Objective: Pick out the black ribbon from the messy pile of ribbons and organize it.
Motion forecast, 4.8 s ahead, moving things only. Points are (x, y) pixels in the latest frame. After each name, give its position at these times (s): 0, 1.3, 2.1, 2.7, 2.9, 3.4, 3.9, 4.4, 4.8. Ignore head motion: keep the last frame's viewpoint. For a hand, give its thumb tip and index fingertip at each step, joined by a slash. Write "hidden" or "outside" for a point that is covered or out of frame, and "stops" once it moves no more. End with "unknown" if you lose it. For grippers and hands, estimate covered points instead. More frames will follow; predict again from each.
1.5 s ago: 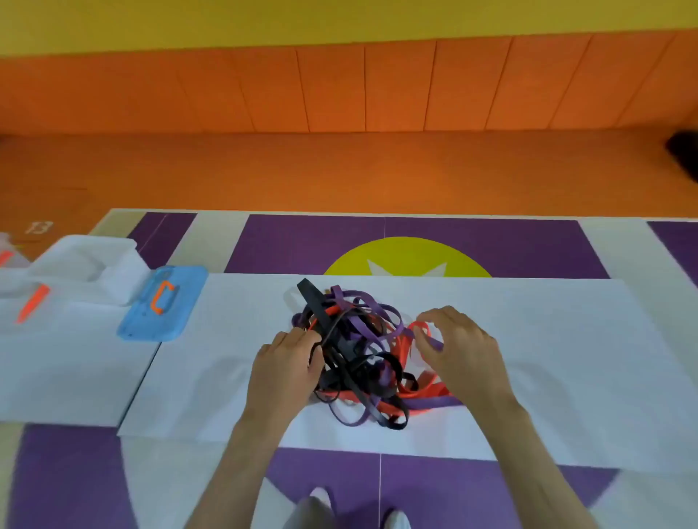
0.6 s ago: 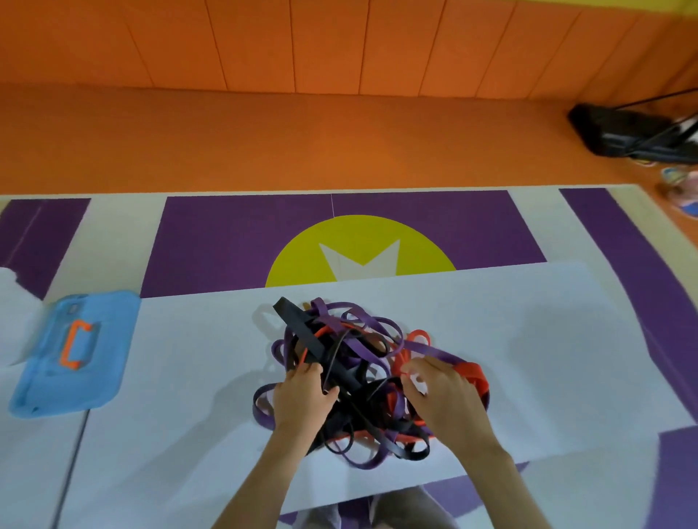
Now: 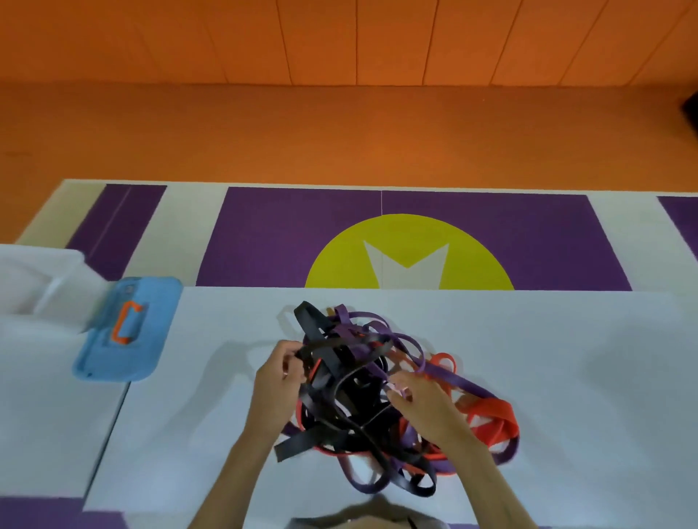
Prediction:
narrow black ribbon: (354, 409) (316, 393) (257, 353) (284, 367) (278, 395) (244, 382) (227, 391) (191, 400) (197, 409)
left hand: (291, 359)/(307, 354) (306, 376)/(308, 381) (219, 325)/(224, 326) (328, 378)/(331, 395) (276, 350)/(292, 373) (165, 324)/(179, 340) (164, 330)/(167, 333) (140, 329)/(147, 326) (157, 330)/(169, 328)
right hand: (392, 391)/(388, 387) (337, 343)/(342, 345) (288, 381)/(290, 370) (294, 341)/(287, 334) (335, 368)/(334, 352) (352, 419)/(347, 417) (328, 350)/(331, 345) (283, 324)/(290, 319) (268, 359)/(254, 356)

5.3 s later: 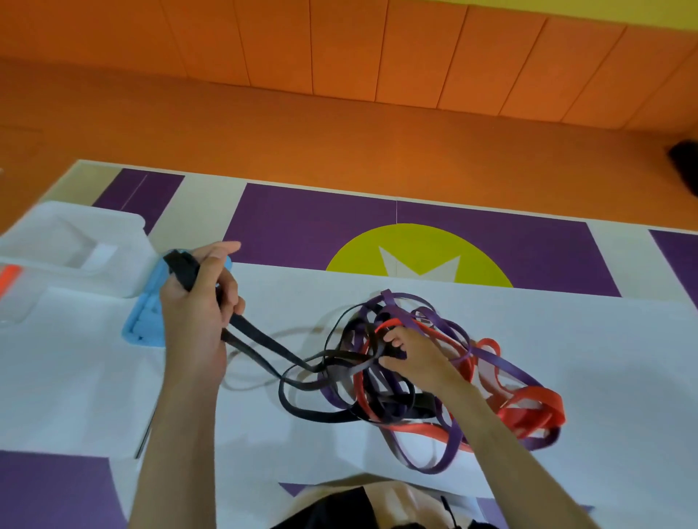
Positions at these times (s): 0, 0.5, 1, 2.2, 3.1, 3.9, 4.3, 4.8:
narrow black ribbon: (289, 365) (281, 373) (262, 377) (233, 409) (231, 402) (261, 352) (267, 351) (286, 339)
wide black ribbon: (382, 387) (382, 387) (382, 387) (382, 387) (366, 354) (359, 312) (370, 334) (373, 344)
purple ribbon: (420, 354) (412, 349) (412, 349) (412, 349) (403, 365) (419, 362) stops
red ribbon: (480, 398) (466, 398) (465, 398) (472, 406) stops
left hand: (221, 250)/(236, 249) (212, 296)/(216, 297) (198, 333)/(204, 329) (160, 396)/(173, 388) (104, 410)/(109, 396) (282, 303)/(293, 308) (237, 254)/(236, 268) (297, 368)/(311, 343)
right hand: (382, 360)/(385, 339) (376, 403)/(382, 400) (337, 373)/(340, 364) (351, 346)/(305, 336) (371, 303)/(367, 302) (377, 297)/(377, 297) (384, 321)/(383, 319) (391, 346)/(388, 346)

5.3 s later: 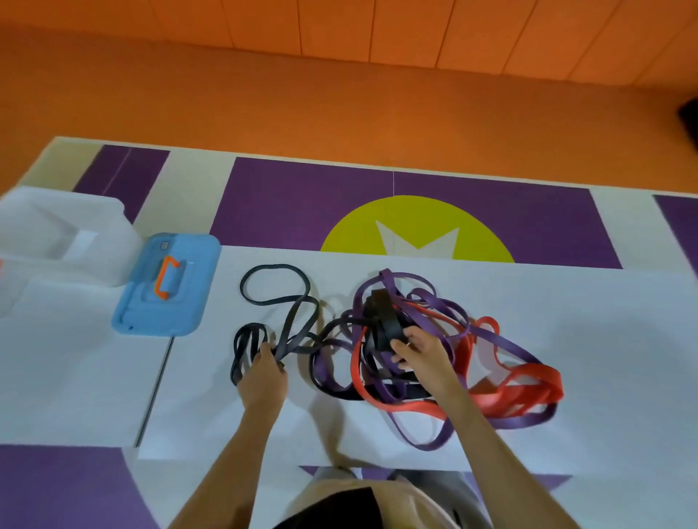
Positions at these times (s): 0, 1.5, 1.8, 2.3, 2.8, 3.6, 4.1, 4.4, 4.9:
narrow black ribbon: (278, 333) (240, 355) stops
wide black ribbon: (380, 338) (344, 314) (320, 290) (321, 322) (325, 319) (325, 325) (332, 310) (348, 308) (345, 311)
purple ribbon: (425, 338) (411, 332) (414, 333) (415, 342) (413, 343) (398, 342) (391, 346) (392, 342) (390, 340)
left hand: (274, 365)/(267, 348) (336, 289)/(339, 275) (258, 242)/(274, 242) (303, 279)/(315, 280) (312, 280)/(318, 282) (273, 293)/(287, 290) (318, 296)/(323, 286) (325, 284)/(320, 262) (307, 307)/(321, 301)
right hand: (395, 344)/(394, 342) (395, 342)/(396, 310) (394, 358)/(394, 330) (343, 347)/(344, 307) (341, 328)/(348, 329) (432, 338)/(444, 314) (418, 344)/(412, 340) (429, 351)/(423, 339) (410, 308)/(403, 295)

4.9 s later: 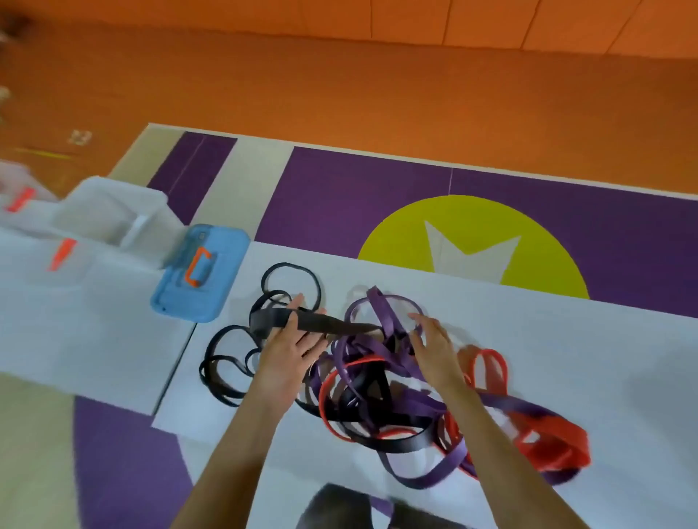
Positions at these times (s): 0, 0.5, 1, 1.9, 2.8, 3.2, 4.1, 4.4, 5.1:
wide black ribbon: (333, 333) (336, 342) (328, 349) (325, 321) (333, 359) (333, 387) (321, 372) (328, 368) (332, 380)
purple ribbon: (387, 365) (406, 368) (416, 369) (402, 353) (397, 353) (397, 353) (397, 353) (397, 353) (404, 362)
red ribbon: (496, 420) (496, 420) (496, 420) (496, 420) (496, 420) (496, 420) (468, 437) (487, 431) (489, 426)
left hand: (297, 322)/(317, 316) (292, 333)/(291, 326) (296, 321)/(290, 324) (282, 304)/(291, 292) (285, 322)/(295, 319) (308, 385)/(311, 388) (360, 417)/(357, 414) (376, 429)/(360, 412) (342, 369)/(350, 368)
right hand: (415, 334)/(412, 318) (418, 348)/(417, 343) (435, 334)/(438, 341) (431, 391)/(429, 375) (386, 434)/(399, 420) (407, 411)/(414, 419) (384, 394)/(365, 414) (416, 403)/(417, 409) (518, 411)/(527, 401)

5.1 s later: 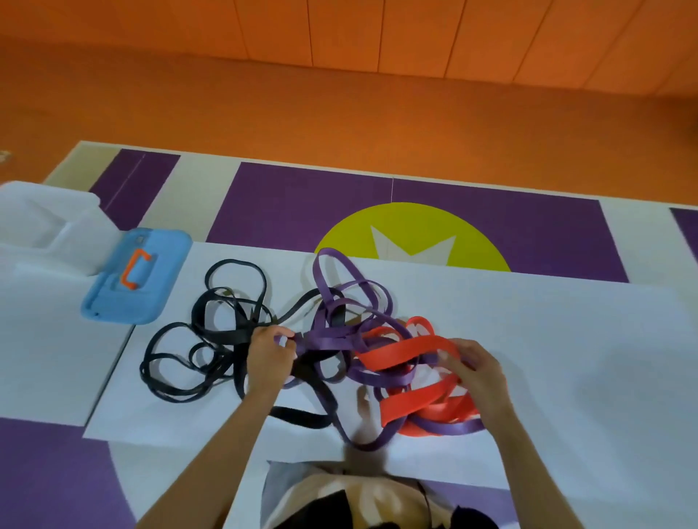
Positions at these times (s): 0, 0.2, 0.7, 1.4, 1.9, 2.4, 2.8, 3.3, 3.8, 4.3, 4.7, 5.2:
wide black ribbon: (278, 360) (267, 350) stops
purple ribbon: (344, 333) (347, 332) (347, 332) (347, 332) (360, 342) (374, 349) (372, 354) (357, 341) (349, 342) (354, 342) (360, 334) (350, 337)
red ribbon: (420, 376) (419, 385) (409, 387) (421, 395) stops
left hand: (285, 343)/(292, 342) (358, 337)/(355, 346) (344, 374)/(346, 369) (391, 395)/(364, 359) (387, 411)/(354, 350) (370, 386)/(362, 376) (403, 423)/(399, 417) (328, 329)/(323, 332) (351, 412)/(342, 358) (298, 374)/(297, 348) (356, 377)/(356, 319) (354, 334)/(357, 330)
right hand: (440, 355)/(445, 344) (393, 399)/(387, 372) (398, 401)/(398, 371) (420, 385)/(404, 364) (497, 397)/(497, 406) (492, 377)/(506, 373) (451, 398)/(458, 382) (425, 377)/(425, 370) (409, 337)/(401, 338) (474, 312)/(462, 317) (460, 302)/(449, 313) (406, 319)/(393, 333)

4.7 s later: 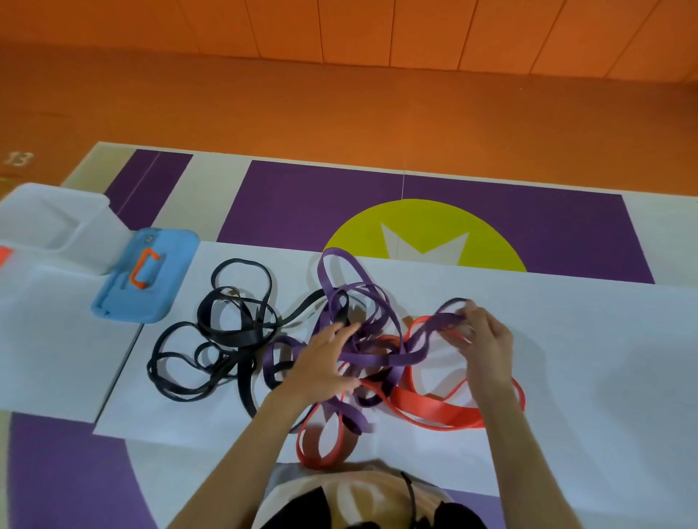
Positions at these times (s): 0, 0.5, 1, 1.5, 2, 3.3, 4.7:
purple ribbon: (360, 338) (350, 340) (303, 314) (297, 326) (299, 325) (311, 321) (313, 325)
red ribbon: (420, 398) (420, 398) (409, 385) (408, 386) (409, 388) (453, 382) (457, 380)
left hand: (358, 381)/(359, 321) (356, 337)/(358, 333) (226, 264)/(225, 254) (268, 343)/(253, 334) (311, 395)/(273, 364) (336, 380)/(333, 356) (270, 357)/(260, 356)
right hand: (465, 305)/(454, 316) (409, 323)/(395, 336) (375, 373)/(376, 381) (365, 392)/(373, 376) (391, 385)/(396, 383) (462, 374)/(484, 358) (399, 336)/(403, 326)

